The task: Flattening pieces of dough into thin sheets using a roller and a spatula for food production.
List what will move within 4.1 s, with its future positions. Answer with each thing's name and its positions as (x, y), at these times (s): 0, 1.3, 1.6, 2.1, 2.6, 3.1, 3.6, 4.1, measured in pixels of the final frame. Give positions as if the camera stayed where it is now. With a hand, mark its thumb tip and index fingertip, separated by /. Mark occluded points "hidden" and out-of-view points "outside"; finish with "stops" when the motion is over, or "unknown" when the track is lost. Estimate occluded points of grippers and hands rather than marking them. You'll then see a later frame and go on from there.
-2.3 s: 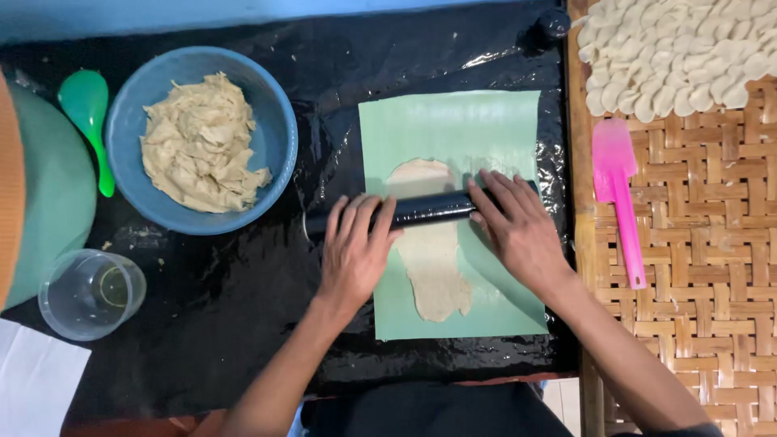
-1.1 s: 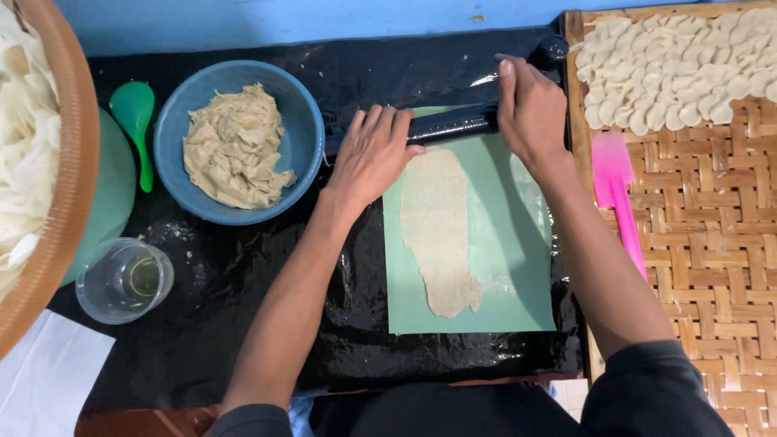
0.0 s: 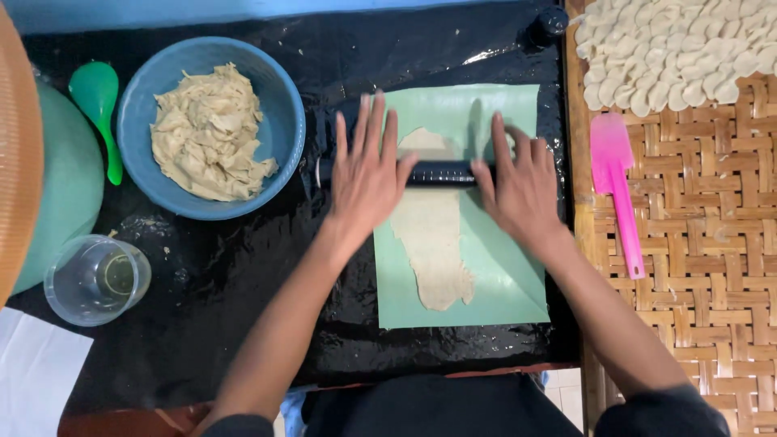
black rolling pin: (435, 174) (432, 156) (438, 145) (435, 199) (442, 192) (438, 228) (444, 258) (447, 248)
light green plastic mat: (459, 206) (452, 161) (452, 149) stops
flattened dough sheet: (431, 220) (426, 177) (425, 165) stops
left hand: (415, 153)/(389, 109) (387, 180)/(393, 144) (420, 152)/(396, 123) (411, 238)/(401, 187) (418, 144)/(395, 105) (421, 238)/(396, 188) (392, 298)/(409, 259) (408, 252)/(402, 218)
right hand: (475, 164)/(500, 112) (462, 61)/(467, 47) (460, 91)/(476, 48) (480, 220)/(503, 175) (478, 158)/(498, 118) (482, 242)/(510, 199) (487, 299)/(510, 256) (492, 238)/(504, 205)

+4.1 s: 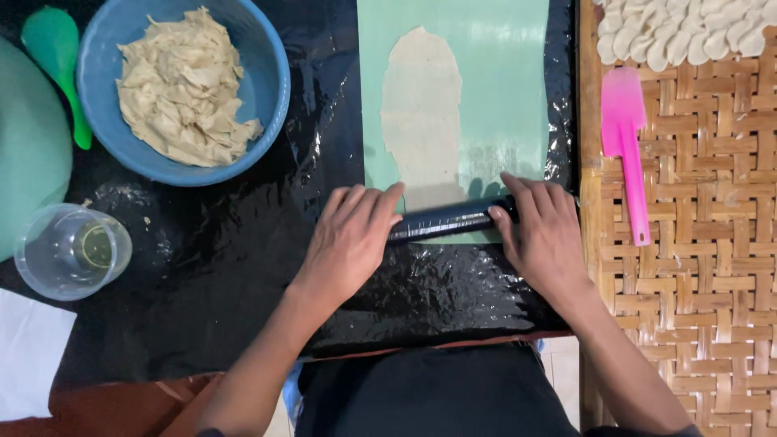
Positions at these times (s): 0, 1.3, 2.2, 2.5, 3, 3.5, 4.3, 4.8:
black rolling pin: (447, 220) (441, 220) (443, 185) (444, 220) (442, 181) (444, 194) (443, 148) (434, 218)
left hand: (405, 225)/(398, 188) (420, 214)/(397, 164) (425, 136)/(391, 79) (427, 238)/(395, 176) (418, 153)/(393, 102) (411, 218)/(405, 167) (413, 109)/(389, 51) (392, 244)/(381, 211)
right hand: (495, 209)/(509, 173) (495, 188)/(509, 148) (491, 122)/(508, 84) (492, 198)/(510, 155) (459, 163)/(478, 115) (460, 201)/(488, 148) (468, 93)/(489, 46) (519, 234)/(533, 187)

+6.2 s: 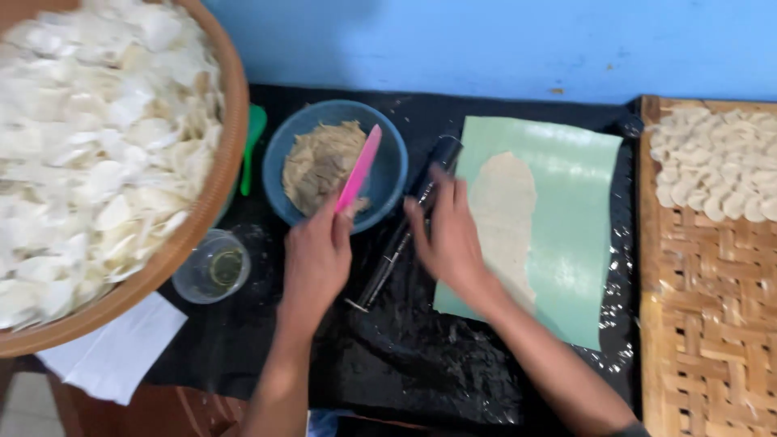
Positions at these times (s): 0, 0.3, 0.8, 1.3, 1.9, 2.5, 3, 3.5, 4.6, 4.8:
pink spatula: (346, 200) (297, 183) (308, 165) (319, 182) (329, 198) (332, 208) (384, 290) (395, 314) (390, 329) (389, 323)
small lump of dough: hidden hidden hidden hidden (385, 153) (384, 161) (445, 256) (459, 270) (448, 277) (456, 280)
left hand: (345, 212)/(344, 181) (340, 187)/(301, 149) (327, 162)/(326, 155) (359, 156)/(338, 170) (356, 175)/(342, 186) (360, 183)/(347, 197) (400, 285)/(393, 283) (399, 326)/(425, 281) (400, 334)/(427, 296) (409, 320)/(426, 287)
right hand: (410, 205)/(437, 167) (395, 172)/(410, 151) (388, 192)/(409, 157) (386, 201)/(404, 162) (382, 197)/(410, 160) (380, 200)/(409, 161) (527, 272)/(535, 241) (564, 321)/(581, 292) (572, 326)/(607, 309) (573, 326)/(608, 308)

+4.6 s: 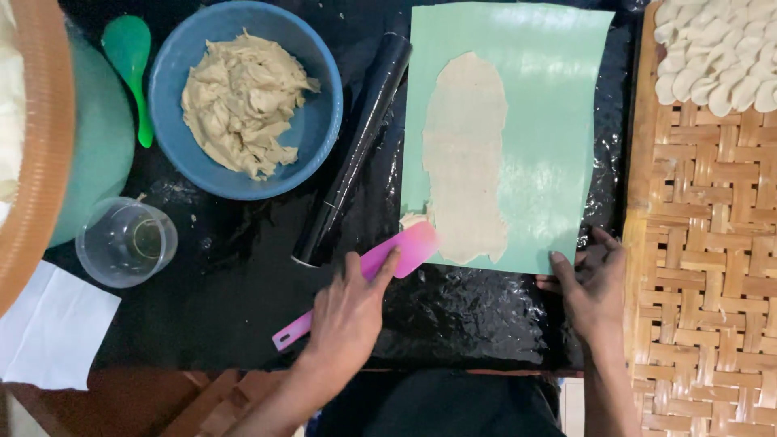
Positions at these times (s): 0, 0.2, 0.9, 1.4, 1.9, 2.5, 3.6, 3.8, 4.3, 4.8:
black rolling pin: (353, 149) (353, 149) (353, 149) (349, 143) (439, 242) (452, 258) (453, 249) (456, 239) (463, 204) (456, 233)
pink spatula: (361, 282) (356, 279) (238, 174) (232, 146) stops
left hand: (368, 293)/(395, 246) (373, 283)/(390, 242) (244, 181)/(229, 140) (345, 205)/(310, 165) (391, 261)/(415, 221) (399, 300)/(432, 266) (413, 270)/(413, 232) (430, 261)/(408, 211) (428, 169)/(397, 125) (413, 252)/(408, 213)
right hand: (557, 256)/(595, 232) (558, 256)/(596, 232) (568, 255)/(596, 233) (577, 254)/(591, 232) (515, 227)/(543, 184) (501, 274)/(523, 230) (502, 262)/(515, 222) (500, 245)/(512, 200) (514, 140)/(546, 101) (504, 204)/(528, 161)

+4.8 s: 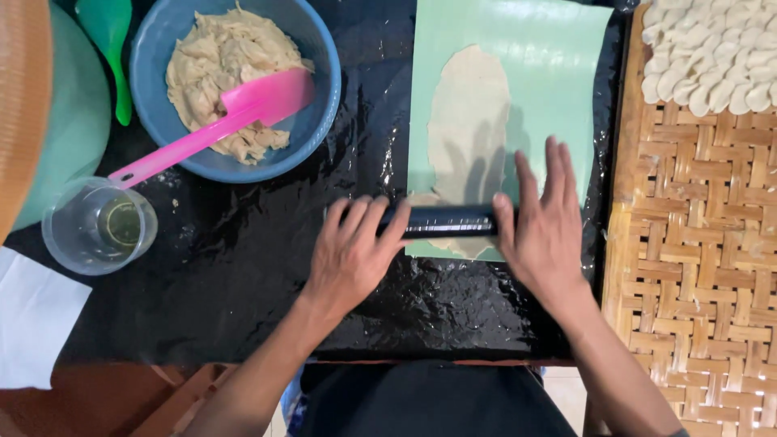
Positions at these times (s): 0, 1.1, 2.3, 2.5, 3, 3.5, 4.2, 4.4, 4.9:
black rolling pin: (452, 222) (464, 218) (457, 232) (456, 235) (462, 203) (461, 222) (470, 198) (468, 214) (472, 177)
left hand: (408, 241)/(404, 202) (406, 231)/(409, 189) (417, 257)/(412, 215) (418, 258)/(408, 214) (431, 160)/(401, 105) (411, 239)/(405, 198) (439, 184)/(410, 120) (411, 239)/(406, 196) (435, 146)/(411, 94)
right hand: (499, 195)/(523, 153) (490, 238)/(516, 195) (490, 225)/(518, 187) (484, 242)/(510, 198) (498, 160)/(528, 124) (477, 235)/(503, 191) (494, 160)/(523, 118) (485, 207)/(523, 163) (481, 138)/(501, 93)

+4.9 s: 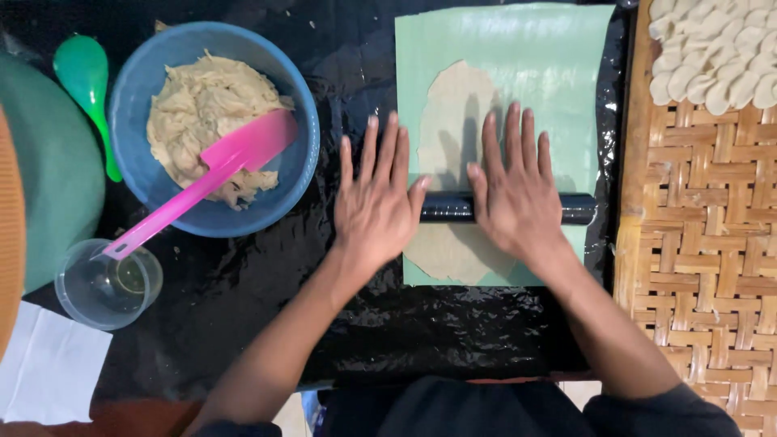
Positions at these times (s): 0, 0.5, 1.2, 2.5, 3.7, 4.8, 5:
black rolling pin: (467, 208) (469, 205) (470, 193) (469, 172) (474, 154) (467, 123) (469, 153)
left hand: (426, 180)/(397, 127) (426, 203)/(406, 157) (432, 188)/(401, 134) (442, 165)/(405, 111) (420, 180)/(421, 136) (440, 92)/(417, 38) (434, 190)/(432, 148)
right hand: (475, 166)/(494, 115) (494, 139)/(525, 91) (472, 180)/(497, 126) (473, 166)/(500, 109) (501, 162)/(522, 120) (505, 37)/outside (509, 106)/(544, 52)

